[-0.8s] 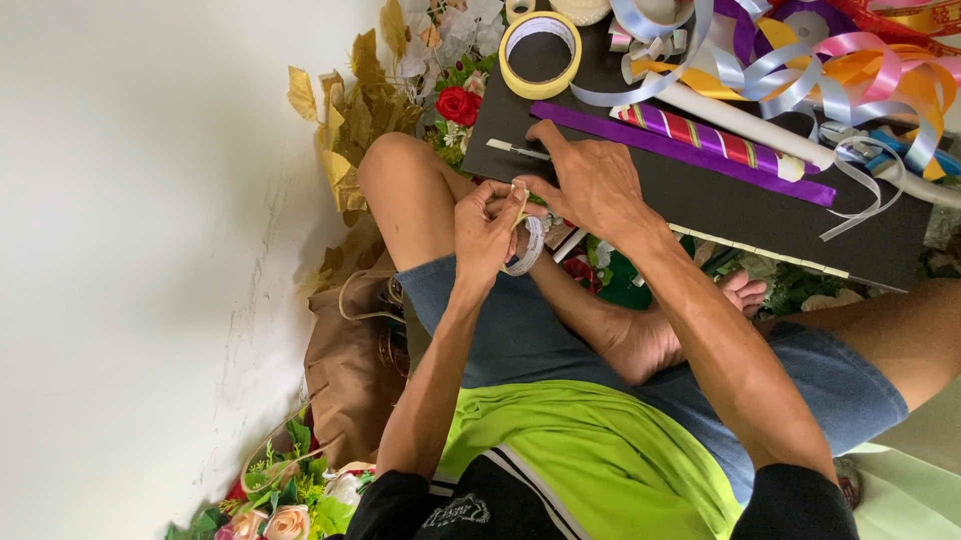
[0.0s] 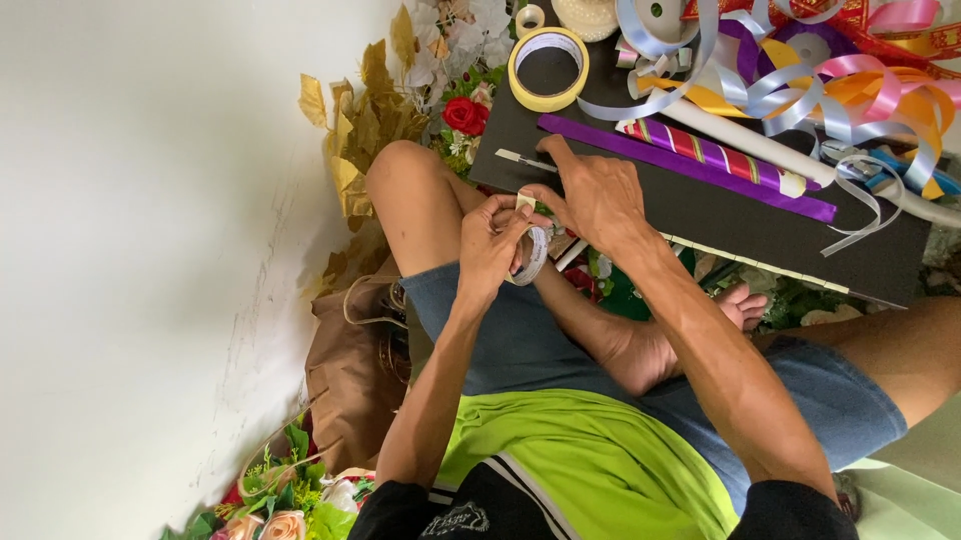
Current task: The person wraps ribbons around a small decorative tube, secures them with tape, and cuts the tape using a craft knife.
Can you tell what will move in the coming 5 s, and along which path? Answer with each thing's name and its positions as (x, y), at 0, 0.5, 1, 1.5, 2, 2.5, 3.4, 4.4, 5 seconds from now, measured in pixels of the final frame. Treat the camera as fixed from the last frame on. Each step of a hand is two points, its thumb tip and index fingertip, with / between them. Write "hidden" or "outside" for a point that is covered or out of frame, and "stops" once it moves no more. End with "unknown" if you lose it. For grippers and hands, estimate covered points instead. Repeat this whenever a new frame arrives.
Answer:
craft knife: (542, 166) (542, 164) (544, 162) (544, 163) (543, 164) (542, 167) (541, 163) (555, 208) (557, 197)
right hand: (533, 187)/(543, 151) (534, 180)/(540, 152) (537, 177)/(545, 152) (538, 175)/(545, 152) (540, 178)/(545, 150) (535, 189)/(543, 153) (523, 185)/(544, 146) (573, 205)/(558, 194) (573, 210)/(551, 190)

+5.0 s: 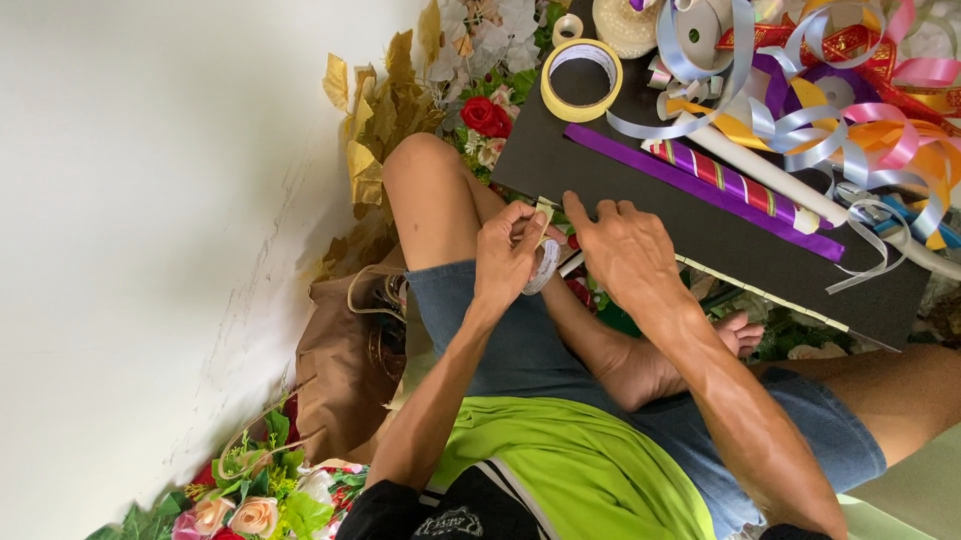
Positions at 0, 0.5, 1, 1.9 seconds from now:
craft knife: (579, 208) (582, 199) (562, 185) (561, 181)
left hand: (541, 214)/(552, 223) (529, 204)/(541, 212) stops
right hand: (592, 223)/(572, 200) (596, 203)/(584, 194) (566, 185)/(560, 178) (563, 186)/(558, 176)

